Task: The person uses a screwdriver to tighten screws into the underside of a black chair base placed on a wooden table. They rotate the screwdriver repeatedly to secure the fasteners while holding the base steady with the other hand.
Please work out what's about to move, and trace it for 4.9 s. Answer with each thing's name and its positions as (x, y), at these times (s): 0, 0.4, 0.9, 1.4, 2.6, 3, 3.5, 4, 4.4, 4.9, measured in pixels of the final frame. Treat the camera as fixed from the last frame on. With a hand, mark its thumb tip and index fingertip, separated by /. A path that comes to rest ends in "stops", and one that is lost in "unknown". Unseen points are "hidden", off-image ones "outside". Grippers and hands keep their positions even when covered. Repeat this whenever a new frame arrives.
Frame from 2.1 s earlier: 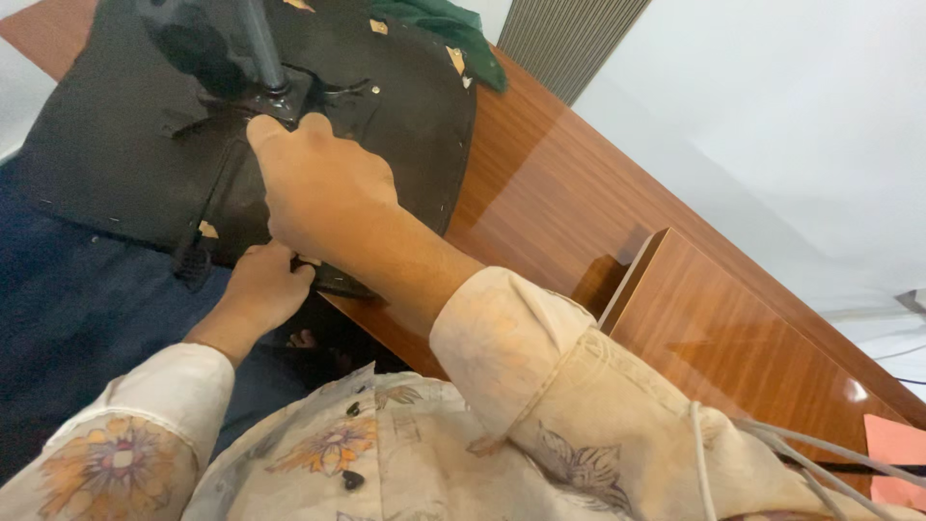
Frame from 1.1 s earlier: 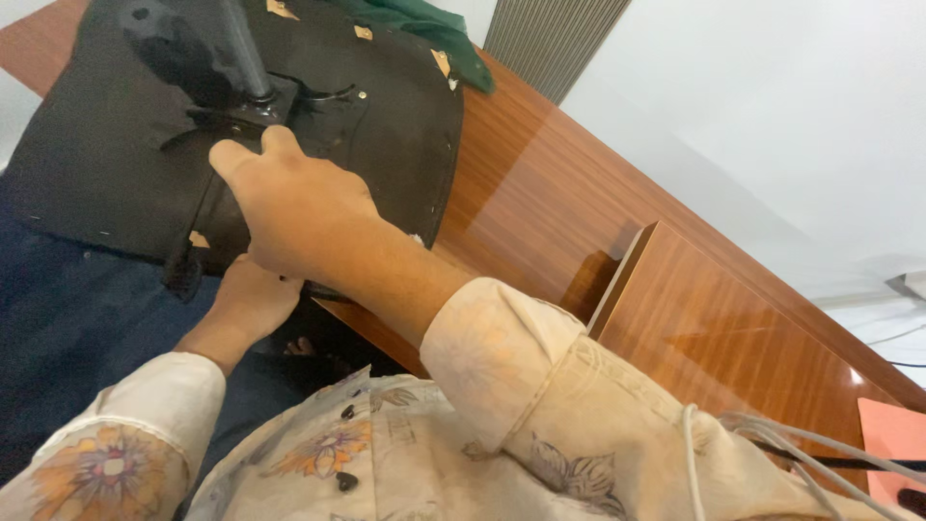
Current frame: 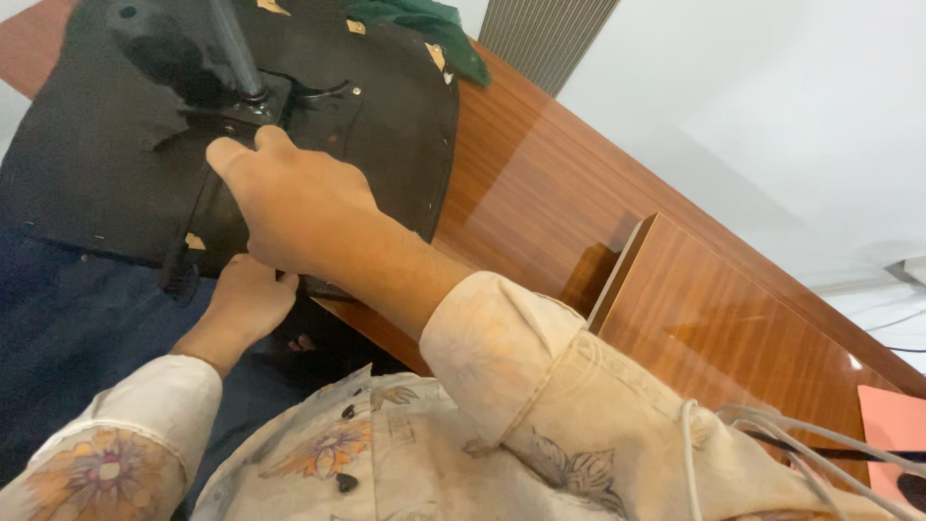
left hand: (291, 272)/(284, 268) (287, 273)/(281, 275) (293, 267)/(288, 271) (292, 262)/(285, 265) (287, 268)/(287, 273) (285, 270)/(286, 279) (299, 263)/(291, 260) (292, 261)/(289, 258) (307, 255)/(293, 248) (308, 253)/(297, 250)
right hand: (267, 245)/(229, 165) (274, 243)/(242, 159) (274, 259)/(240, 182) (286, 252)/(251, 167) (257, 238)/(240, 173) (267, 251)/(235, 184) (252, 223)/(247, 175) (246, 225)/(238, 181) (266, 238)/(204, 189) (267, 237)/(232, 185)

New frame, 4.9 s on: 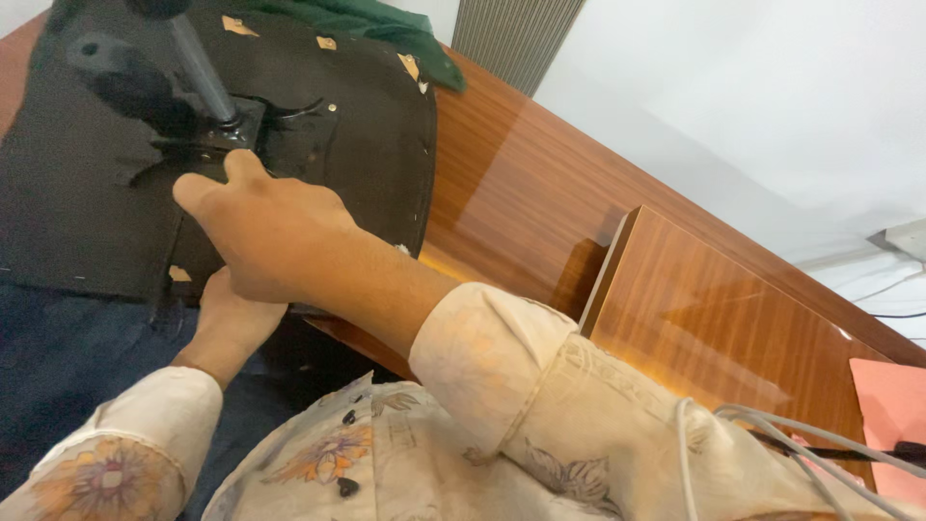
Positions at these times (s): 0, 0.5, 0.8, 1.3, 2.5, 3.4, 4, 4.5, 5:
left hand: (288, 267)/(278, 265) (277, 277)/(275, 276) (289, 265)/(273, 262) (286, 271)/(282, 271) (279, 286)/(275, 277) (278, 281)/(280, 289) (277, 277)/(275, 281) (276, 280)/(273, 275) (278, 281)/(282, 297)
right hand: (239, 255)/(198, 206) (232, 248)/(207, 203) (245, 262)/(189, 213) (244, 251)/(194, 196) (225, 232)/(206, 191) (233, 267)/(180, 194) (247, 269)/(199, 190) (232, 247)/(218, 198) (217, 245)/(206, 205)

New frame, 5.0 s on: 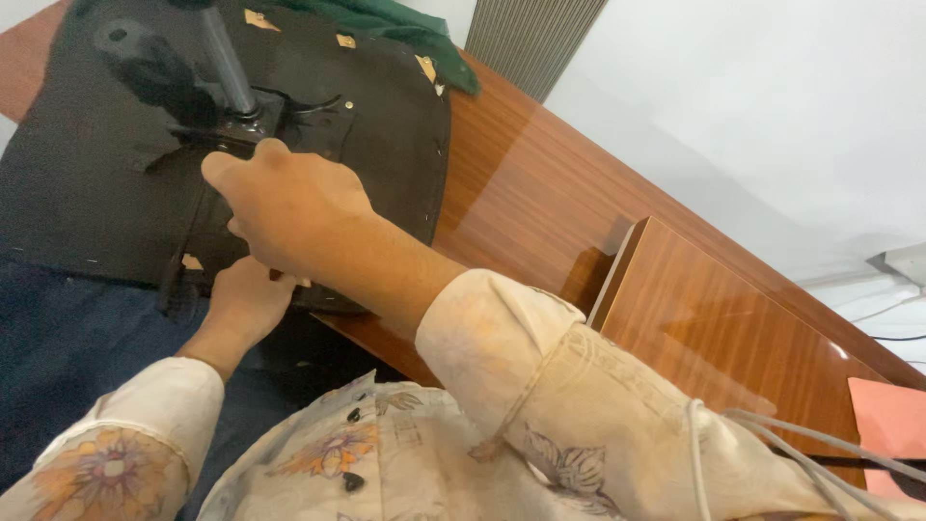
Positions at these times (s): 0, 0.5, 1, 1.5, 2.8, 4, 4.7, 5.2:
left hand: (292, 270)/(295, 287) (294, 268)/(290, 261) (298, 266)/(286, 271) (300, 267)/(285, 266) (299, 273)/(293, 259) (303, 262)/(291, 273) (299, 260)/(297, 256) (309, 273)/(303, 276)
right hand: (243, 228)/(235, 189) (253, 248)/(209, 193) (250, 227)/(225, 179) (262, 238)/(232, 185) (276, 234)/(254, 179) (277, 245)/(245, 184) (284, 250)/(256, 181) (303, 262)/(269, 184)

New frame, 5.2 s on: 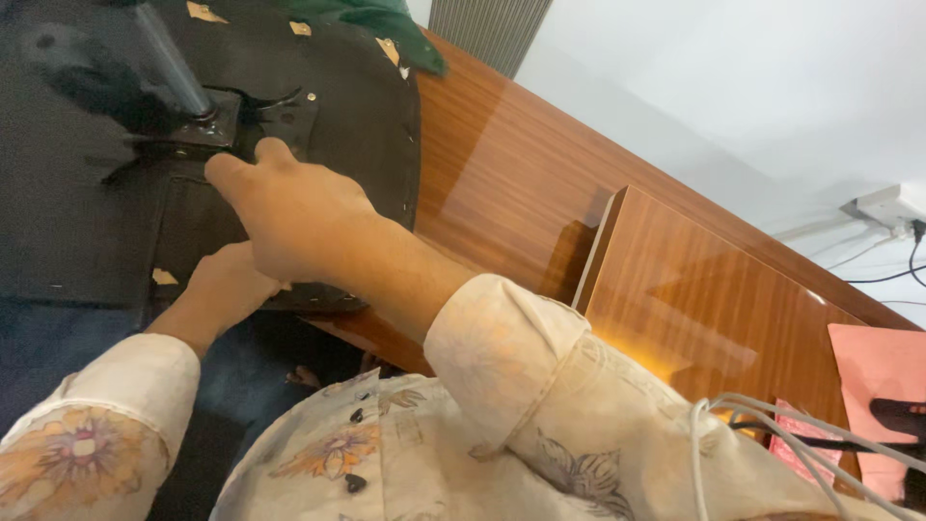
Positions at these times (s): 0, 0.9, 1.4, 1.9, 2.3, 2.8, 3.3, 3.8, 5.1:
left hand: (285, 273)/(280, 277) (286, 284)/(282, 271) (289, 271)/(288, 265) (281, 254)/(278, 239) (282, 258)/(276, 250) (288, 250)/(291, 234) (292, 259)/(288, 242) (287, 270)/(282, 281) (287, 253)/(286, 238)
right hand: (272, 263)/(227, 185) (276, 263)/(233, 189) (258, 254)/(217, 185) (233, 242)/(201, 197) (241, 245)/(196, 188) (234, 242)/(189, 191) (246, 254)/(195, 197) (260, 254)/(213, 183) (242, 245)/(210, 196)

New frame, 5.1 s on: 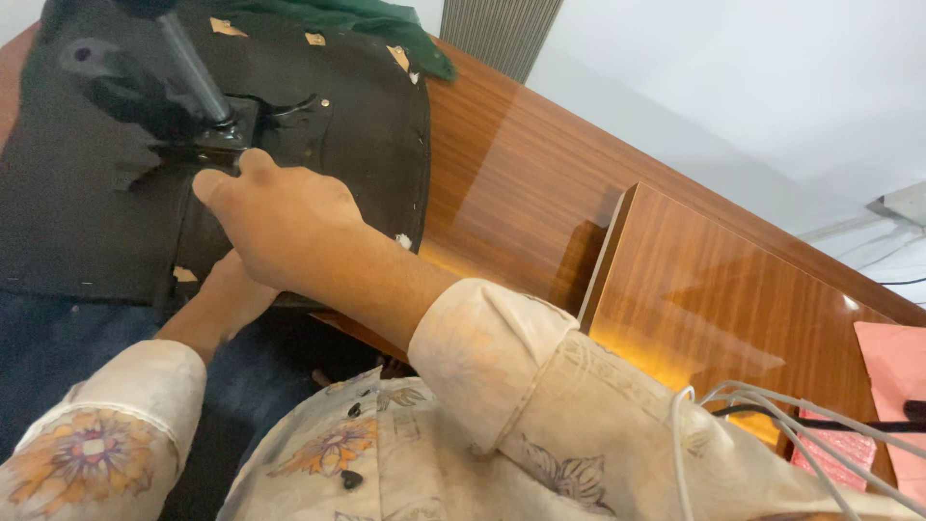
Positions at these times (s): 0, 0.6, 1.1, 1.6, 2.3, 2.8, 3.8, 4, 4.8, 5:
left hand: (299, 254)/(299, 240) (309, 249)/(317, 225) (315, 251)/(319, 224) (317, 247)/(320, 220) (296, 274)/(285, 251) (289, 285)/(285, 279) (282, 279)/(277, 259) (287, 280)/(281, 259) (300, 268)/(283, 235) (303, 265)/(288, 229)
right hand: (253, 245)/(223, 197) (235, 252)/(205, 209) (227, 270)/(207, 217) (237, 246)/(215, 210) (251, 261)/(213, 204) (260, 262)/(201, 186) (212, 241)/(180, 197) (209, 235)/(197, 181) (222, 248)/(193, 211) (220, 243)/(185, 206)

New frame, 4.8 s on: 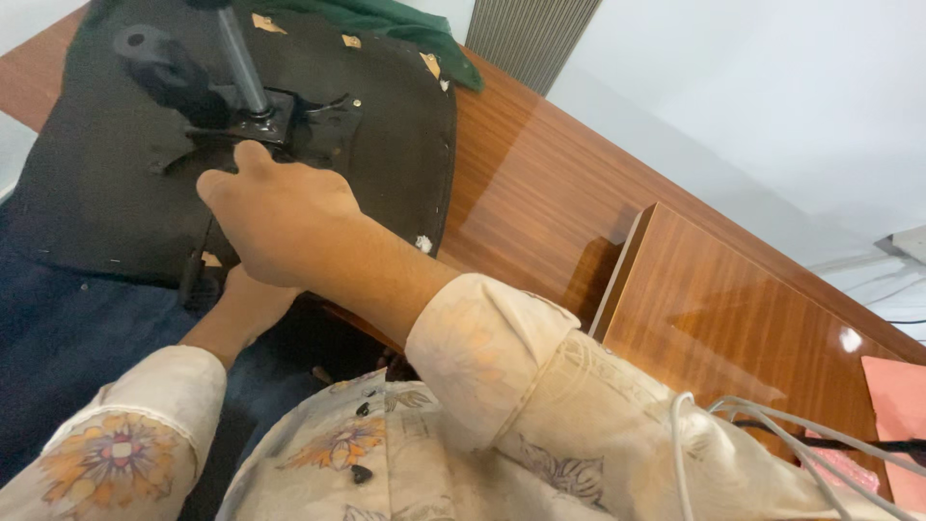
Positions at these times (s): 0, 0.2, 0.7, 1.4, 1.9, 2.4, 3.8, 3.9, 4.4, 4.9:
left hand: (321, 264)/(306, 232) (325, 262)/(312, 226) (313, 275)/(308, 249) (313, 282)/(309, 268) (317, 276)/(312, 245) (309, 283)/(302, 273) (288, 288)/(290, 244) stops
right hand: (253, 239)/(229, 202) (252, 235)/(222, 196) (265, 238)/(229, 188) (270, 237)/(244, 187) (257, 223)/(227, 182) (274, 230)/(240, 177) (242, 213)/(217, 173) (262, 218)/(219, 167) (240, 218)/(223, 174) (263, 240)/(212, 164)

